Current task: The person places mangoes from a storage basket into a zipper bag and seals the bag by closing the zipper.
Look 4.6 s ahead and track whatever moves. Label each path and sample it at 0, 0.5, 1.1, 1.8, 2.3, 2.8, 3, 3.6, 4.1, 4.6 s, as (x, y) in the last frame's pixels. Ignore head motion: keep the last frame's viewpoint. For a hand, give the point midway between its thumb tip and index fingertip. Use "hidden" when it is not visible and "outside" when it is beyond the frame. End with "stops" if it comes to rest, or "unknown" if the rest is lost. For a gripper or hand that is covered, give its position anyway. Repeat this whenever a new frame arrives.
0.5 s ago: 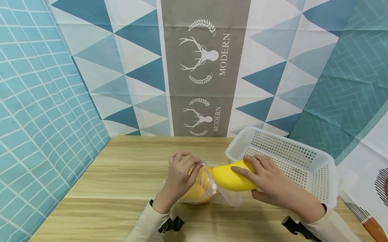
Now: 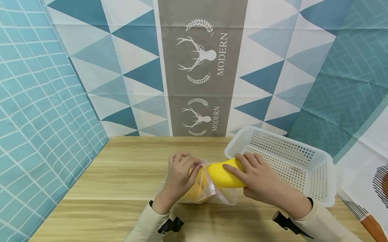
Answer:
light yellow mango: (227, 173) (221, 176) (214, 177) (210, 177) (209, 178) (202, 178) (199, 178) (197, 178) stops
left hand: (199, 166) (199, 167) (198, 166) (195, 164) (195, 164) (194, 163) stops
right hand: (232, 177) (221, 182) (210, 187) (216, 187) (221, 185) (214, 181) (212, 180) (216, 180) (221, 193) (228, 200)

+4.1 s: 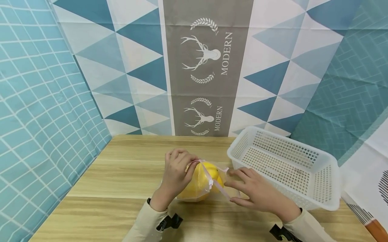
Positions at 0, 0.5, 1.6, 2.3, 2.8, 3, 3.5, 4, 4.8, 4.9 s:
light yellow mango: (198, 178) (198, 177) (191, 178) (189, 179) (193, 183) (194, 184) (199, 186) stops
clear zipper bag with mangoes: (201, 182) (202, 182) (200, 180) (202, 177) (205, 178) (205, 179) (209, 180) stops
left hand: (196, 162) (195, 161) (189, 156) (183, 153) (181, 153) (181, 152) (182, 152) (187, 152) (191, 155) (194, 161)
right hand: (223, 194) (230, 201) (235, 187) (235, 167) (235, 156) (235, 153) (238, 148) (236, 150) stops

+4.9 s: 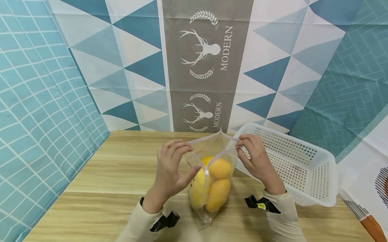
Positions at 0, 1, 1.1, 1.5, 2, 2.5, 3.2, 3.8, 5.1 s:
light yellow mango: (199, 186) (199, 186) (199, 186) (196, 184) (195, 184) (196, 184) (193, 177) (192, 169) (192, 165)
clear zipper bag with mangoes: (210, 179) (210, 179) (210, 179) (210, 178) (210, 178) (211, 178) (208, 176) (206, 171) (205, 169)
left hand: (193, 159) (193, 174) (192, 173) (185, 170) (183, 170) (185, 171) (179, 163) (169, 151) (162, 146)
right hand: (235, 148) (237, 149) (237, 150) (238, 151) (249, 138) (234, 141) (237, 145) (240, 150) (247, 148)

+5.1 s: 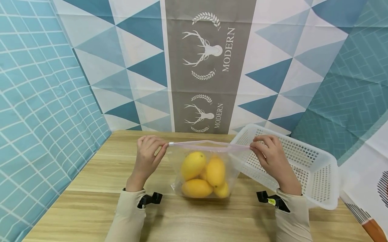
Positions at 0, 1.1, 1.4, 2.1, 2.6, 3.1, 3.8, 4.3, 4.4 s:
right hand: (248, 149) (250, 146) (251, 146) (243, 144) (213, 147) (182, 149) (175, 148) stops

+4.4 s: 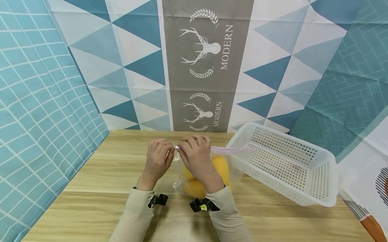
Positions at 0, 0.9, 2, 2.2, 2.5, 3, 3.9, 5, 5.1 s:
light yellow mango: (189, 170) (194, 168) (197, 167) stops
right hand: (174, 148) (186, 150) (214, 151) (220, 150) (226, 151) (236, 151) (248, 149) (245, 146) (245, 146)

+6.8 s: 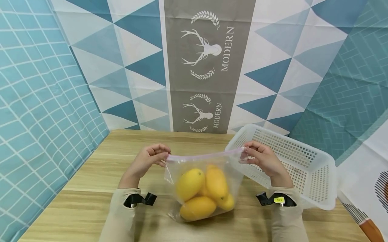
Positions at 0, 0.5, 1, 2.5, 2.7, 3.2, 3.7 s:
light yellow mango: (190, 184) (191, 184) (194, 189) (190, 171) stops
clear zipper bag with mangoes: (204, 186) (205, 186) (209, 190) (203, 175) stops
left hand: (166, 156) (165, 177) (170, 163) (167, 148) stops
right hand: (242, 150) (245, 152) (251, 154) (227, 145) stops

